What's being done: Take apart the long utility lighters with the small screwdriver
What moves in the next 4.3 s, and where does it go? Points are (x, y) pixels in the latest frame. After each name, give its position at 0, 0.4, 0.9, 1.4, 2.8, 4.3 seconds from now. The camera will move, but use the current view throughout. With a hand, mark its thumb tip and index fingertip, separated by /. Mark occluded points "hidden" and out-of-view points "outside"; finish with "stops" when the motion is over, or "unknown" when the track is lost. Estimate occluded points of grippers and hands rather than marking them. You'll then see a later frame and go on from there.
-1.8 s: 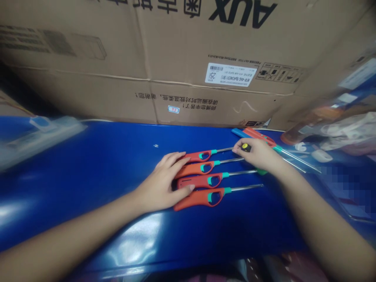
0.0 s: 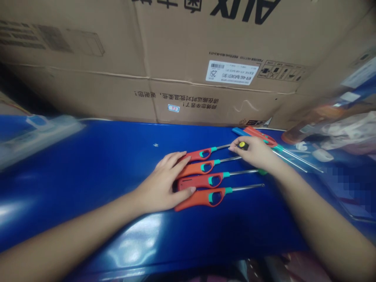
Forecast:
small black and yellow screwdriver: (243, 146) (251, 159) (237, 179) (235, 161) (193, 173) (179, 169)
orange long utility lighter: (206, 197) (206, 197) (206, 197) (206, 197) (195, 203) (186, 205)
red long utility lighter: (199, 155) (199, 155) (200, 155) (199, 155) (178, 160) (178, 160)
left hand: (193, 189)/(193, 157) (193, 190)/(195, 157) (192, 195)/(194, 157) (191, 201)/(192, 156) (188, 224)/(200, 194) (187, 217)/(188, 204)
right hand: (232, 149)/(233, 152) (239, 173)/(238, 175) (233, 199)/(228, 185) (223, 168)/(222, 167) (170, 180)/(178, 181) (172, 175)/(165, 175)

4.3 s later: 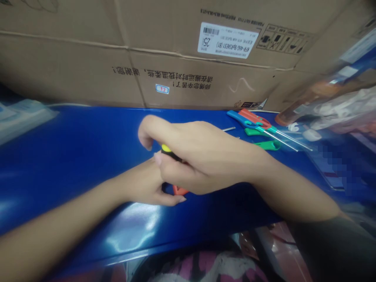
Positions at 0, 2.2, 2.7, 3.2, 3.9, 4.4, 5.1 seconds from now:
small black and yellow screwdriver: (169, 152) hidden (184, 154) (187, 156) (190, 159) (187, 166) (182, 154)
orange long utility lighter: (181, 190) hidden (197, 183) (197, 183) (198, 183) (180, 189) (180, 182)
left hand: (183, 201)/(183, 189) (173, 203)/(186, 189) (184, 201)/(199, 179) (180, 200)/(189, 185) (183, 202)/(198, 182) (182, 200)/(190, 185) (180, 188)/(190, 178)

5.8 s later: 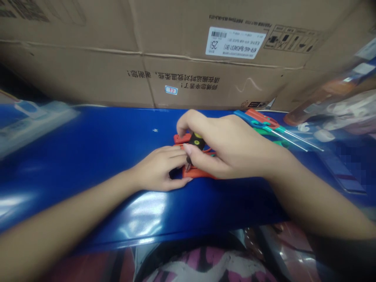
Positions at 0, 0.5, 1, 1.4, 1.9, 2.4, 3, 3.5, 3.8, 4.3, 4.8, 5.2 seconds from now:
small black and yellow screwdriver: (195, 146) (194, 147) (194, 146) (193, 151) (197, 149) (194, 151) (197, 150) (195, 148) (198, 142) (214, 128) (230, 159) (218, 173)
orange long utility lighter: (200, 173) (201, 174) (192, 175) (189, 174) (194, 174) (187, 176) (186, 176) (192, 173) (196, 173) (211, 171) (207, 171) (200, 169)
left hand: (190, 178)/(190, 171) (189, 179)/(192, 172) (188, 179)/(188, 175) (187, 179)/(189, 174) (189, 179)/(189, 174) (188, 179)/(189, 175) (189, 178)/(189, 175) (188, 178)/(185, 175) (188, 179)/(191, 173) (189, 178)/(187, 173) (191, 171)/(187, 173) (189, 170)/(184, 172)
right hand: (191, 148)/(182, 138) (189, 152)/(180, 142) (188, 150)/(182, 141) (194, 160)/(176, 142) (193, 154)/(180, 145) (196, 158)/(184, 145) (191, 156)/(178, 135) (201, 155)/(176, 131) (189, 141)/(176, 121) (212, 110)/(214, 121) (220, 174)/(225, 168) (218, 180)/(219, 176)

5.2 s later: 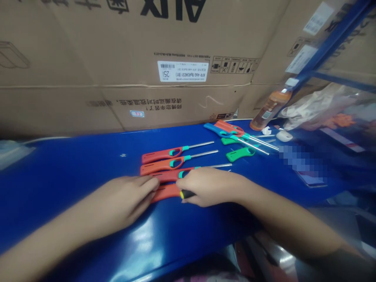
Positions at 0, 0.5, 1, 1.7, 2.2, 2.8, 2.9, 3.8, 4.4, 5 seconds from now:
small black and yellow screwdriver: (186, 194) (185, 194) (186, 195) (194, 149) (147, 151) (132, 151) (129, 154) (135, 162) (141, 157) (140, 165)
red long utility lighter: (175, 175) (175, 175) (175, 175) (175, 175) (175, 175) (168, 180) (164, 181) (152, 184) (154, 183) (149, 186)
left hand: (154, 198)/(151, 199) (153, 191)/(145, 195) (120, 149)/(112, 158) (133, 166)/(133, 165) (148, 189)/(159, 175) (151, 191)/(156, 180) (150, 190)/(156, 180) (150, 193)/(157, 179) (151, 194)/(156, 182) (149, 194)/(153, 182)
right hand: (185, 203)/(188, 197) (186, 201)/(189, 197) (188, 199)/(192, 200) (177, 154)/(189, 161) (129, 126)/(140, 128) (111, 153)/(123, 149) (105, 159)/(126, 154) (119, 165)/(132, 165) (127, 160)/(135, 159) (119, 167)/(135, 164)

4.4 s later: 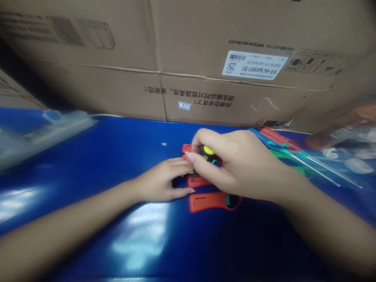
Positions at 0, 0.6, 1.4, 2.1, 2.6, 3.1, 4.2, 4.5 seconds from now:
small black and yellow screwdriver: (207, 154) (206, 163) (200, 156) (202, 151) (203, 151) (204, 151) (206, 145) (204, 147)
red long utility lighter: (200, 181) (194, 183) (194, 181) (204, 179) (202, 177) (202, 178) (214, 179) (208, 179)
left hand: (194, 192)/(200, 180) (191, 190)/(195, 179) (189, 189)/(194, 181) (195, 187)/(199, 168) (190, 181)/(192, 165) (174, 202)/(174, 201) (191, 184)/(199, 173) (191, 185)/(198, 174)
right hand: (196, 155)/(198, 154) (189, 160)/(196, 159) (195, 159)/(187, 149) (188, 154)/(191, 142) (189, 155)/(192, 145) (190, 154)/(193, 144) (192, 147)/(198, 145) (197, 151)/(195, 144)

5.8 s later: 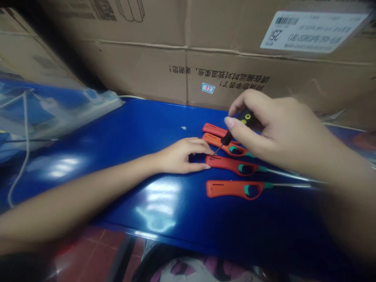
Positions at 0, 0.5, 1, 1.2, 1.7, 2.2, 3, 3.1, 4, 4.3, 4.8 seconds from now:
small black and yellow screwdriver: (237, 128) (232, 129) (231, 130) (239, 132) (235, 130) (236, 133) (241, 149) (269, 129) (232, 166) stops
red long utility lighter: (234, 165) (235, 165) (234, 165) (234, 165) (234, 165) (234, 164) (223, 164) (238, 164) (227, 166) stops
left hand: (209, 168)/(218, 158) (209, 168)/(218, 157) (210, 167)/(211, 158) (211, 168)/(212, 159) (210, 168)/(211, 158) (210, 168)/(211, 160) (214, 169)/(217, 162) (214, 168)/(215, 163) (205, 162)/(206, 163) (205, 160)/(204, 162) (209, 162)/(202, 162)
right hand: (233, 124)/(229, 116) (232, 133)/(219, 113) (234, 136)/(220, 117) (232, 129)/(227, 127) (230, 133)/(225, 119) (230, 138)/(220, 125) (229, 155)/(219, 151) (250, 133)/(236, 115) (228, 176)/(231, 169) stops

